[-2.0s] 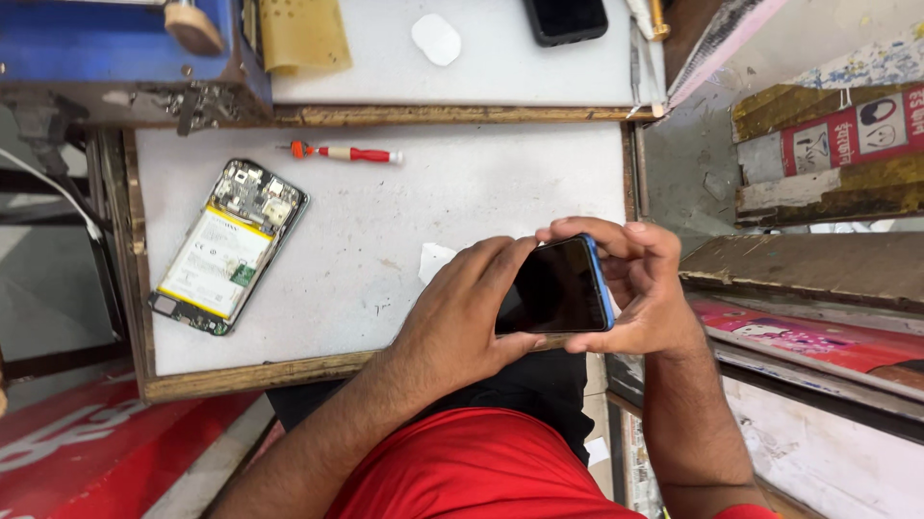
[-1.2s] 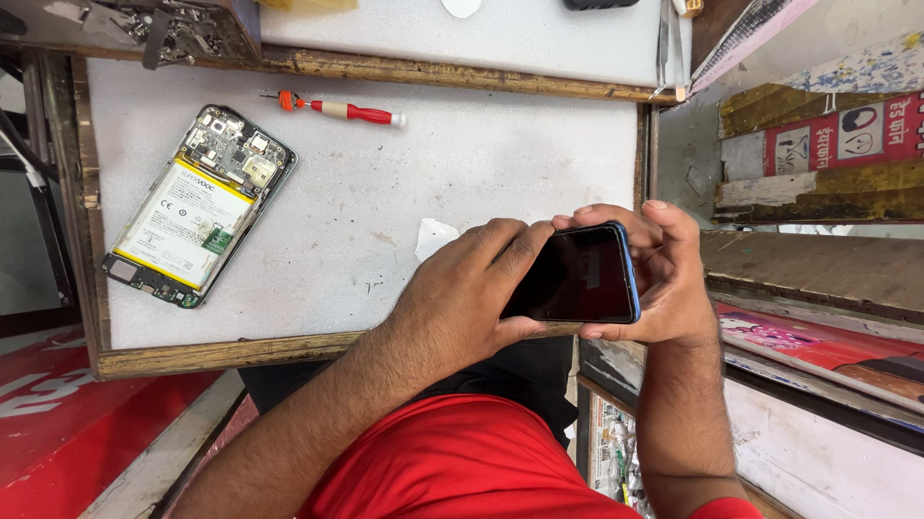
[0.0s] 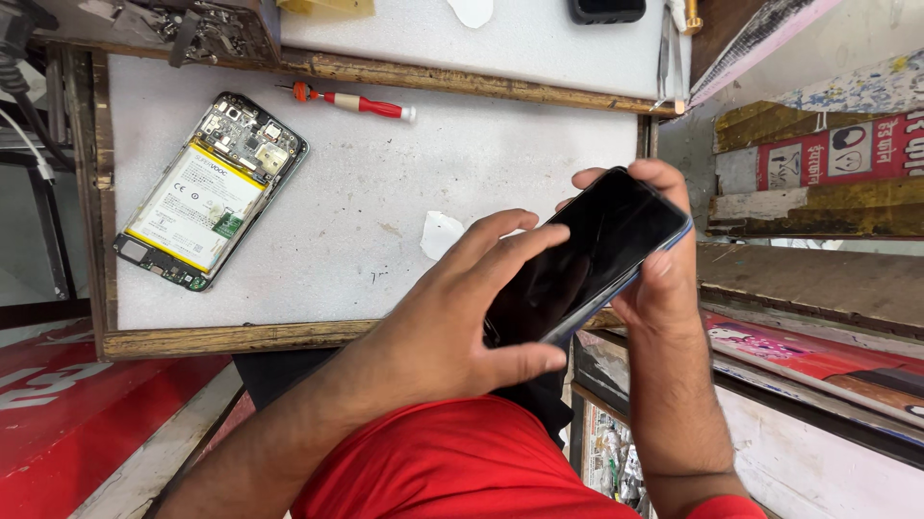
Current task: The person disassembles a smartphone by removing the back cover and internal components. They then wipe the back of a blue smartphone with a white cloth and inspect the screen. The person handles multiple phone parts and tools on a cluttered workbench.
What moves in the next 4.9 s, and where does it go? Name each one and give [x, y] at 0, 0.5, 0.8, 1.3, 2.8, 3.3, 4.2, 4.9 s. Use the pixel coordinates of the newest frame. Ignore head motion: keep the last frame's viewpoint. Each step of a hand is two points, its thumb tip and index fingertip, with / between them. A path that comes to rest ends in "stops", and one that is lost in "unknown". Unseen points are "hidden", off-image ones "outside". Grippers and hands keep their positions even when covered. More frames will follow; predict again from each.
blue smartphone with loose black screen: [585, 262] [660, 323] [679, 359] [648, 375] [600, 253] [619, 274] [586, 266] [602, 256]
flat metal tweezers: [677, 65] [677, 65] [677, 65] [677, 65] [677, 65] [677, 65] [526, 410] [662, 318]
left hand: [555, 372]/[556, 232] [572, 351]/[615, 321] [599, 378]/[655, 408] [603, 439]/[670, 428] [432, 152]/[433, 101] [625, 109]/[670, 85] [489, 450]/[495, 430] [611, 353]/[656, 337]
right hand: [649, 259]/[632, 173] [747, 216]/[610, 188] [756, 241]/[604, 207] [721, 268]/[593, 224] [634, 218]/[597, 161] [639, 246]/[625, 203] [660, 259]/[656, 194] [667, 283]/[695, 218]

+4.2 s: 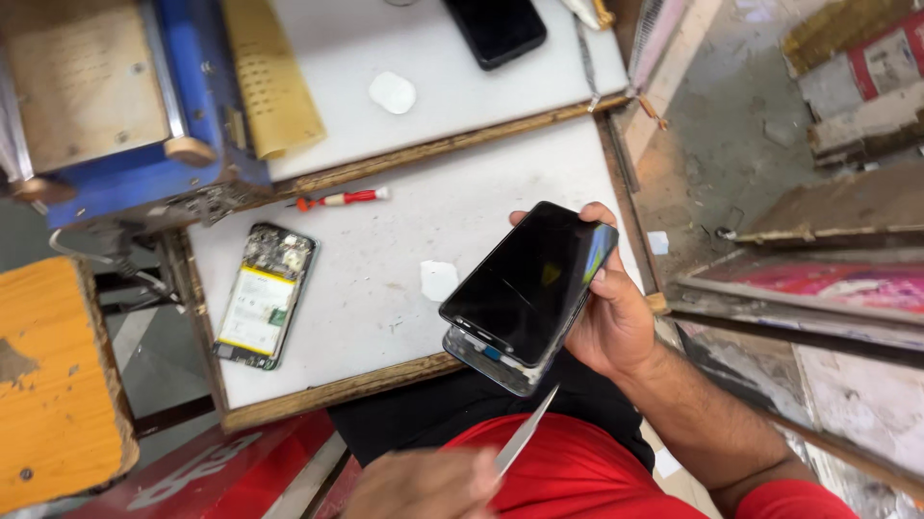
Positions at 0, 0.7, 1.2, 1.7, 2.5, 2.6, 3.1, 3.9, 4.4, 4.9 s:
blue smartphone with loose black screen: [528, 293] [536, 282] [538, 280] [534, 280] [529, 282] [536, 280] [547, 278] [591, 263] [588, 257] [536, 263]
flat metal tweezers: [523, 435] [563, 335] [569, 330] [557, 331] [547, 342] [549, 379] [447, 345] [344, 311] stops
left hand: [488, 477]/[490, 458] [527, 373]/[541, 354] [559, 384]/[561, 352] [513, 355]/[519, 326] [518, 402]/[509, 374] [499, 447]/[482, 422] [352, 286]/[335, 267] [545, 117]/[563, 80] [233, 222]/[220, 218] [213, 219]/[201, 219]
right hand: [590, 271]/[581, 210] [595, 294]/[620, 222] [598, 287]/[618, 215] [584, 293]/[621, 228] [578, 293]/[610, 229] [588, 291]/[615, 230] [594, 295]/[630, 237] [651, 302]/[665, 252] [648, 292]/[665, 240] [599, 298]/[625, 224]

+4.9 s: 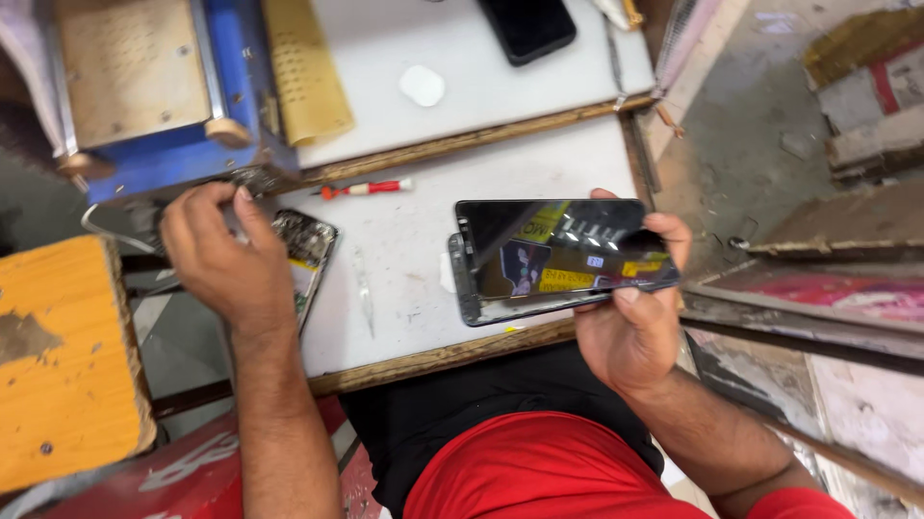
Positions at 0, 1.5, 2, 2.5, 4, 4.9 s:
blue smartphone with loose black screen: [560, 257] [518, 286] [530, 253] [534, 261] [558, 290] [554, 280]
left hand: [242, 199]/[231, 198] [459, 414]/[475, 399] [431, 417]/[441, 404] [329, 369]/[324, 354] [479, 404]/[482, 402] [557, 382]/[552, 341]
right hand: [623, 293]/[652, 221] [573, 324]/[607, 246] [584, 295]/[617, 225] [594, 296]/[617, 232] [617, 338]/[657, 256] [602, 338]/[654, 263]

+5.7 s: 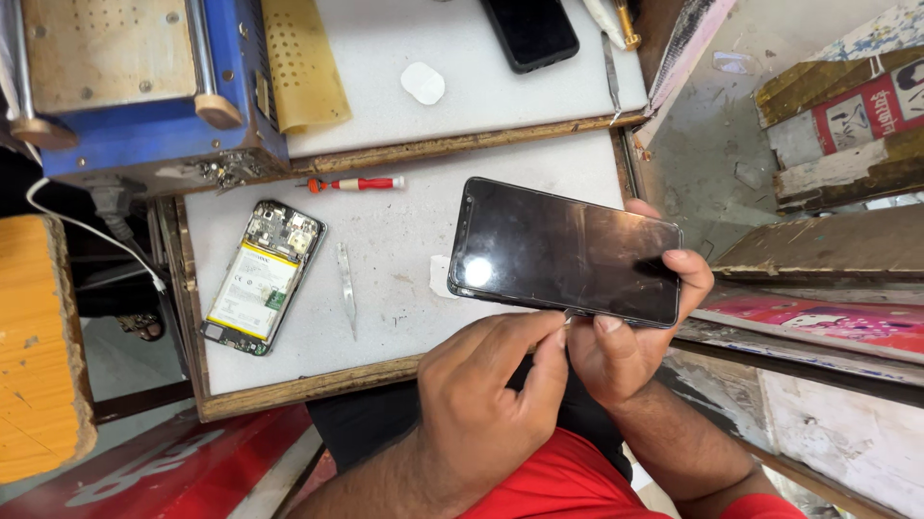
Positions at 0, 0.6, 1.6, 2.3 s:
blue smartphone with loose black screen: [566, 254] [566, 250] [555, 249] [570, 365]
small thin razor blade: [567, 320] hidden [403, 300] [348, 271]
left hand: [556, 335]/[554, 315] [556, 338]/[548, 331] [390, 323]/[388, 304] [532, 382]/[546, 330]
right hand: [603, 317]/[671, 255] [592, 315]/[675, 273] [621, 289]/[637, 222] [626, 316]/[557, 254]

